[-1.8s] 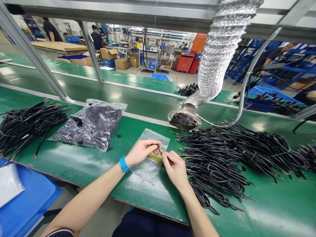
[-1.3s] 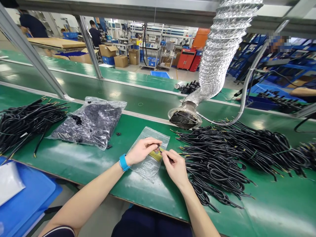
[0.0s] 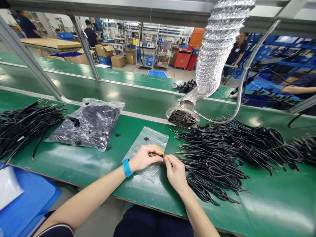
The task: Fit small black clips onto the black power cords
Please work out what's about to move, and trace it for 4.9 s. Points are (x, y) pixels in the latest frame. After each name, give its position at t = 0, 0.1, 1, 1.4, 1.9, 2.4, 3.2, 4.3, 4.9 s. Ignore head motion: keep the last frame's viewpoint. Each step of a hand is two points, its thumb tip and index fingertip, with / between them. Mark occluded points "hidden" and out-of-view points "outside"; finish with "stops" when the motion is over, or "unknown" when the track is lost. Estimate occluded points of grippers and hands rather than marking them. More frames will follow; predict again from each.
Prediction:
bundled black power cord: (200, 190) (200, 190) (233, 210) (271, 219) (306, 227) (296, 216) stops
bundled black power cord: hidden hidden hidden hidden hidden (228, 195) (215, 190) (200, 183) (201, 184)
small black clip: (162, 156) (162, 157) (234, 188) hidden hidden hidden hidden hidden hidden
small black clip: (146, 139) (146, 139) (146, 138) (146, 138) (143, 139) (147, 135) (157, 144) (156, 146) (159, 152)
left hand: (165, 159)/(163, 157) (165, 160)/(164, 158) (147, 140)/(150, 138) (147, 140)/(148, 137) (148, 141)/(147, 139) (148, 136)/(149, 134) (158, 147)/(161, 145) (157, 147)/(158, 146) (162, 152)/(162, 151)
right hand: (165, 156)/(161, 163) (165, 156)/(162, 165) (236, 193)/(227, 193) outside (271, 179)/(262, 179) (187, 178)/(186, 168) (179, 168)/(177, 163) (167, 160)/(163, 158) (170, 159)/(163, 161)

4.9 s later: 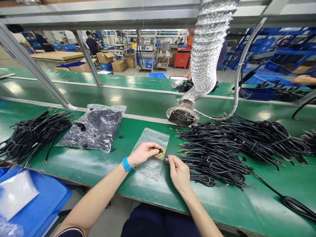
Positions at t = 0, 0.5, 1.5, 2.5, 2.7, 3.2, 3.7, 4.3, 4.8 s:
bundled black power cord: (200, 179) (202, 179) (203, 180) outside outside outside hidden hidden hidden
bundled black power cord: hidden hidden hidden hidden hidden hidden (242, 171) (202, 177) (201, 180)
small black clip: (160, 151) (164, 155) (169, 164) hidden hidden hidden hidden hidden hidden
small black clip: hidden hidden hidden hidden hidden hidden hidden (133, 133) (140, 135)
left hand: (162, 151)/(163, 150) (165, 158)/(164, 155) (170, 165)/(170, 164) (127, 133)/(126, 135) (126, 134)/(124, 134) (126, 132)/(124, 134) (130, 130)/(131, 130) (135, 132)/(136, 133) (141, 132)/(144, 134)
right hand: (171, 157)/(165, 159) (169, 159)/(165, 158) (170, 164)/(166, 169) (271, 171)/(264, 171) (259, 174)/(256, 167) (202, 162)/(199, 155) (218, 150)/(215, 143) (173, 156)/(167, 152) (171, 158)/(162, 154)

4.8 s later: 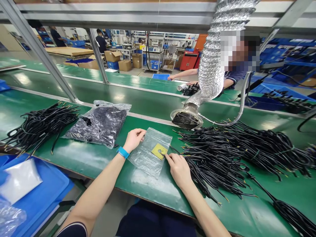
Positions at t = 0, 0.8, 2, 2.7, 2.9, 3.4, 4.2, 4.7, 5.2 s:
bundled black power cord: (201, 183) (202, 183) (203, 184) (203, 184) (204, 184) (204, 186) (205, 187) (204, 186) (211, 190)
small black clip: (144, 134) (163, 149) (162, 150) (166, 156) (169, 158) (170, 155) (171, 158) (171, 158) (191, 172)
left hand: (145, 132)/(147, 133) (164, 148)/(167, 147) (164, 148)/(167, 148) (166, 155)/(171, 150) (167, 157)/(172, 148) (167, 155)/(171, 144) (169, 158)/(176, 148) (172, 161)/(173, 146) (172, 162)/(178, 158)
right hand: (173, 159)/(164, 154) (171, 157)/(168, 154) (172, 157)/(168, 153) (171, 158)/(168, 160) (172, 158)/(169, 162) (173, 159)/(170, 154) (175, 160)/(171, 160) (174, 162)/(172, 160) (190, 173)/(184, 168)

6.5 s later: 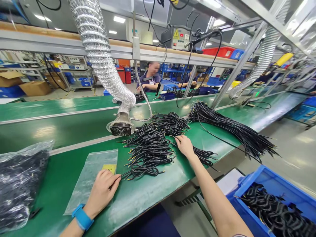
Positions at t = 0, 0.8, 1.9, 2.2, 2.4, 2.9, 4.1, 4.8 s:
small black clip: hidden hidden (79, 165) (97, 162) (103, 164) (103, 164) (113, 168) (112, 171)
left hand: (118, 178)/(120, 178) (116, 180)/(114, 182) (82, 164)/(87, 161) (97, 160)/(102, 158) (101, 164)/(107, 161) (101, 164)/(107, 161) (113, 170)/(114, 167) (114, 171)/(113, 171)
right hand: (175, 138)/(174, 139) (107, 181)/(106, 181) (116, 172)/(114, 178) (117, 166)/(115, 165) (115, 167)/(113, 166) (114, 168)/(111, 168) (115, 168)/(112, 173) (114, 169)/(113, 176)

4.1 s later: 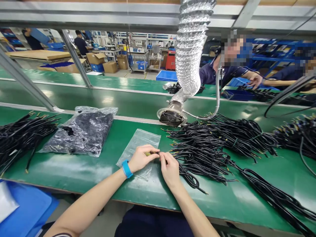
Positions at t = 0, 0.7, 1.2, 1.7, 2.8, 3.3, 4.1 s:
bundled black power cord: (189, 178) (187, 176) (190, 177) (297, 175) hidden hidden hidden
bundled black power cord: hidden hidden hidden hidden (202, 175) (216, 151) (194, 174)
small black clip: (159, 153) (157, 154) (159, 155) (285, 133) hidden hidden hidden
left hand: (159, 155)/(160, 152) (160, 156)/(158, 155) (159, 155)/(157, 154) (152, 147)/(151, 146) (119, 135)/(120, 139) unknown
right hand: (161, 153)/(156, 156) (160, 154)/(156, 159) (161, 156)/(156, 157) (298, 140)/(277, 137) (172, 170)/(173, 169) (213, 133)/(210, 138) (159, 155)/(154, 155)

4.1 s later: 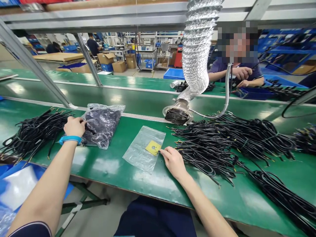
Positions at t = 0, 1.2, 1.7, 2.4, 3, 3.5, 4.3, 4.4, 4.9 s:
bundled black power cord: (198, 171) (194, 170) (194, 171) (194, 171) (194, 169) (195, 172) (193, 166) (190, 164) (185, 165)
small black clip: (81, 121) (159, 142) (159, 141) (158, 143) (158, 144) (163, 149) (161, 149) (163, 151) (164, 151)
left hand: (89, 120)/(86, 123) (159, 141)/(162, 140) (158, 142)/(161, 140) (158, 142)/(161, 140) (159, 146)/(160, 143) (165, 151)/(164, 149) (164, 150)/(162, 148) (164, 151)/(163, 149) (165, 153)/(164, 152)
right hand: (163, 151)/(159, 151) (166, 147)/(161, 150) (165, 146)/(161, 152) (167, 146)/(163, 149) (164, 149)/(161, 150) (165, 149)/(162, 153) (164, 151)/(162, 154) (164, 151)/(162, 155) (165, 152)/(163, 159)

